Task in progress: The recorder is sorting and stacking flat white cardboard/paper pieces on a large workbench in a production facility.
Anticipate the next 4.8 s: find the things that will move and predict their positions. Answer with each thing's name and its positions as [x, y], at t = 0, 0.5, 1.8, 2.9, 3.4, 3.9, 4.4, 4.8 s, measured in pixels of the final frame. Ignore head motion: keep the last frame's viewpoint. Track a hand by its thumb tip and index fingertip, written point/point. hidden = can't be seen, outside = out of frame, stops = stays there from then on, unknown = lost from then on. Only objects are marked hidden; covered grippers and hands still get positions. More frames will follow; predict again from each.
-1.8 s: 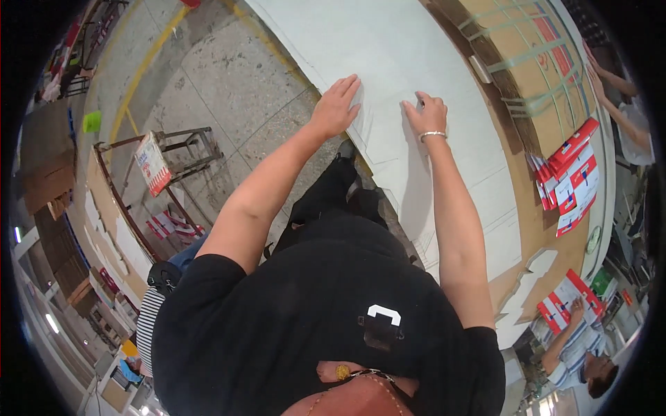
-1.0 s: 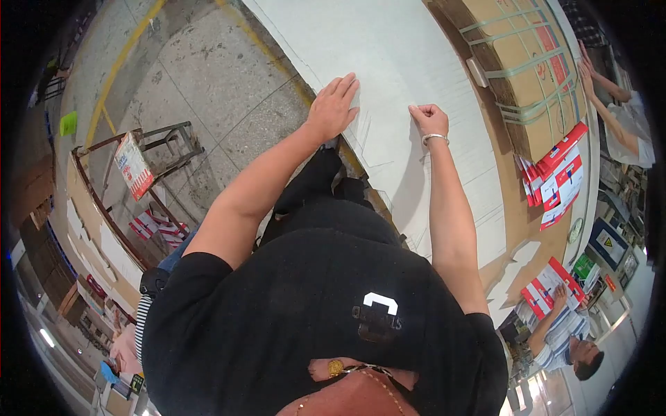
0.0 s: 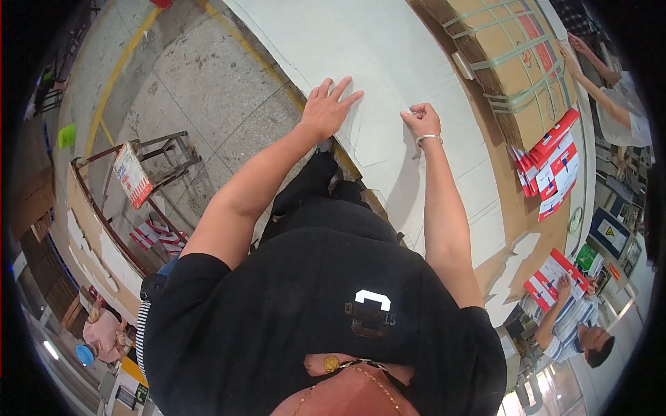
left hand: [345, 108]/[362, 92] [338, 114]/[359, 98] [347, 113]/[371, 99] [353, 124]/[376, 111] [376, 119]/[377, 109] [378, 120]/[375, 118] [364, 140]/[375, 122] [364, 143]/[372, 120]
right hand: [402, 114]/[413, 110] [396, 118]/[408, 114] [406, 122]/[417, 121] [414, 133]/[425, 135] [420, 134]/[425, 137] [415, 135]/[423, 136] stops

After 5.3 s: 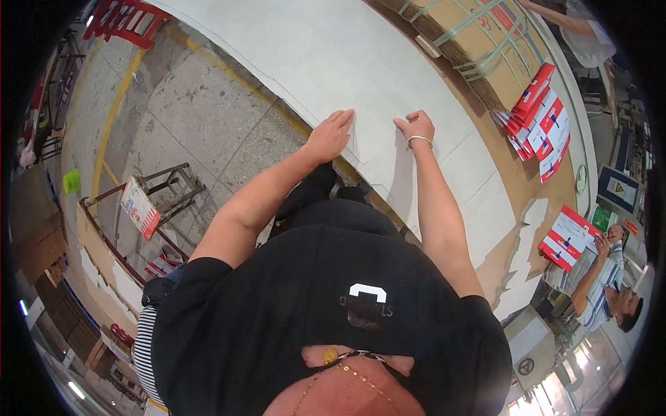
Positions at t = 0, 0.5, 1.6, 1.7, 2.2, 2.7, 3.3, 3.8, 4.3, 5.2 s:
small whitish-grey block tool: hidden hidden [406, 115] [397, 103] [401, 101] [410, 142] stops
left hand: [348, 137]/[352, 115] [348, 138]/[355, 116] [353, 140]/[357, 116] [346, 132]/[340, 108] [317, 136]/[315, 140] [368, 179]/[382, 187] [382, 191]/[389, 189] [367, 173]/[374, 163] [393, 207]/[397, 212] [327, 130]/[338, 131]
right hand: [396, 121]/[410, 121] [396, 121]/[408, 123] [396, 118]/[407, 115] [390, 107]/[399, 98] [395, 107]/[403, 95] [489, 164]/[491, 150] [475, 141]/[476, 126] [467, 130]/[463, 116] [499, 180]/[498, 174] [439, 85]/[444, 78]

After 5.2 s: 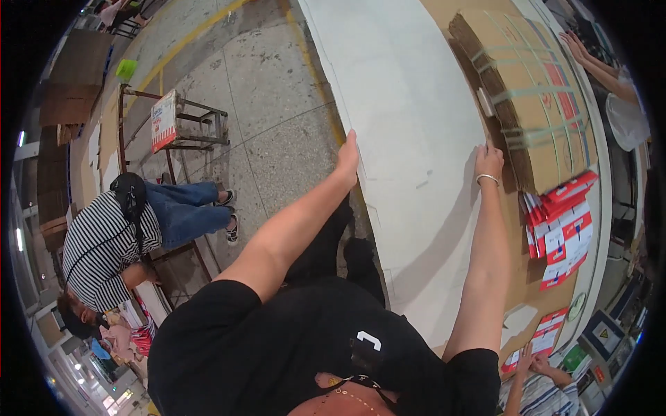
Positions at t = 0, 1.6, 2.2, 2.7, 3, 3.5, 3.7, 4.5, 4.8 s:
left hand: [353, 131]/[364, 140] [343, 64]/[329, 82] [338, 60]/[338, 77] [322, 21]/[313, 39] [319, 15]/[311, 31] outside/[305, 14] outside/[311, 1] outside [293, 4]/[304, 21]
right hand: [480, 145]/[487, 142] [404, 61]/[406, 60] [458, 69]/[467, 74] [374, 17]/[379, 18] [367, 7]/[373, 7] outside outside outside outside

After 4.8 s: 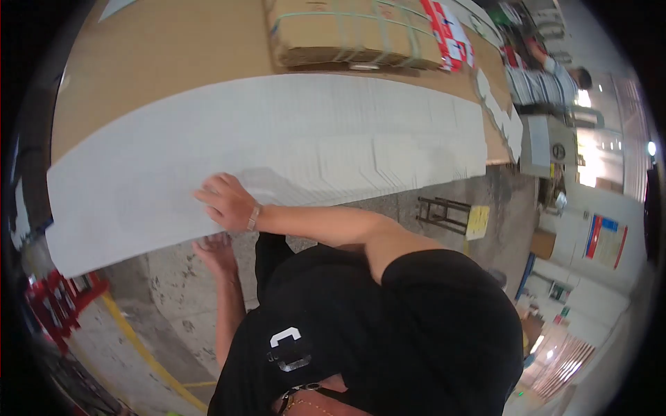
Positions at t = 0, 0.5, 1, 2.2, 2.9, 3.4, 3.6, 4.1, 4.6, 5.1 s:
stack of white die-cut box blanks: [499, 118] [499, 118] [499, 118] [502, 122] [517, 126] [544, 143] [541, 142] [538, 144] [521, 137] [521, 143]
left hand: [188, 241]/[203, 227] [307, 220]/[315, 222] [462, 159]/[459, 155] [502, 162]/[501, 159] [524, 117]/[517, 104] [543, 146]/[539, 136] [538, 149]/[535, 141] [525, 150]/[529, 131] [492, 123]/[494, 116] [498, 134]/[493, 129]
right hand: [208, 207]/[196, 194] [408, 188]/[406, 183] [475, 198]/[475, 194] [511, 140]/[515, 142] [526, 130]/[524, 128] [528, 164]/[529, 158] [524, 164]/[525, 160] [523, 168]/[522, 165] [519, 167]/[519, 163] [518, 159]/[516, 157]

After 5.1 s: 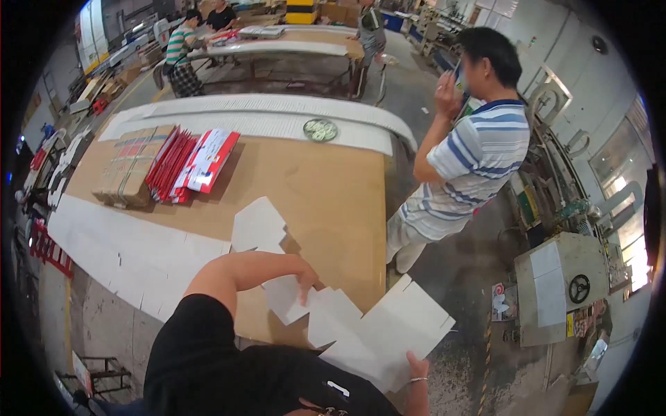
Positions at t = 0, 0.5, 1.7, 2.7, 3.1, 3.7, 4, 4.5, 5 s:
stack of white die-cut box blanks: [333, 314] [328, 324] [330, 326] [154, 296] [159, 289] [157, 286] [149, 282] [149, 280] [163, 287]
left hand: [303, 298]/[312, 290] [266, 236]/[252, 235] [242, 257]/[246, 257] [102, 263]/[111, 265] [104, 258]/[112, 260] [108, 265]/[118, 267] [109, 260]/[115, 261] [101, 256]/[106, 252] [123, 276]/[122, 257]
right hand: [406, 350]/[412, 346] [406, 354]/[407, 364] [438, 335]/[435, 351] [239, 283]/[261, 308] [240, 279]/[260, 301] [234, 282]/[254, 282] [190, 315]/[199, 287] [197, 317]/[206, 288] [199, 318]/[208, 290]

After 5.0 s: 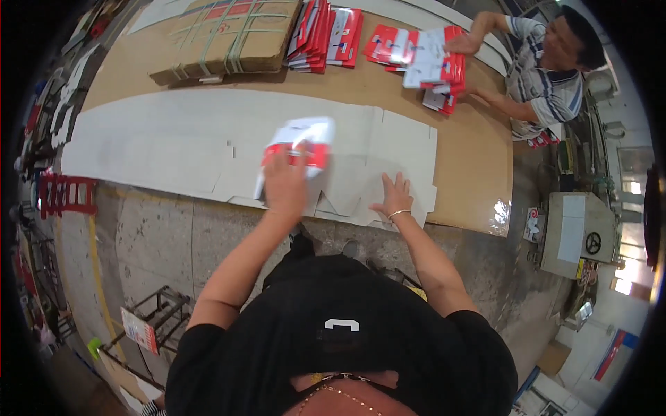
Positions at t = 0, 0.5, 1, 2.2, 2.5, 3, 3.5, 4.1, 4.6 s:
stack of white die-cut box blanks: [346, 177] [322, 168] [357, 168] [320, 182] [325, 181] [325, 178] [338, 184] stops
left hand: [284, 172]/[290, 144] [195, 180]/[208, 169] [289, 178]/[297, 145] [199, 188]/[220, 171] [244, 184]/[242, 178] [243, 180]/[245, 172] [280, 180]/[269, 166] [265, 173]/[254, 163] [271, 174]/[258, 160]
right hand: [371, 209]/[384, 175] [377, 208]/[388, 173] [382, 210]/[394, 176] [398, 209]/[407, 177] [366, 202]/[378, 174] [370, 198]/[383, 171] [379, 204]/[391, 177] [389, 204]/[400, 178] [357, 217]/[365, 185]

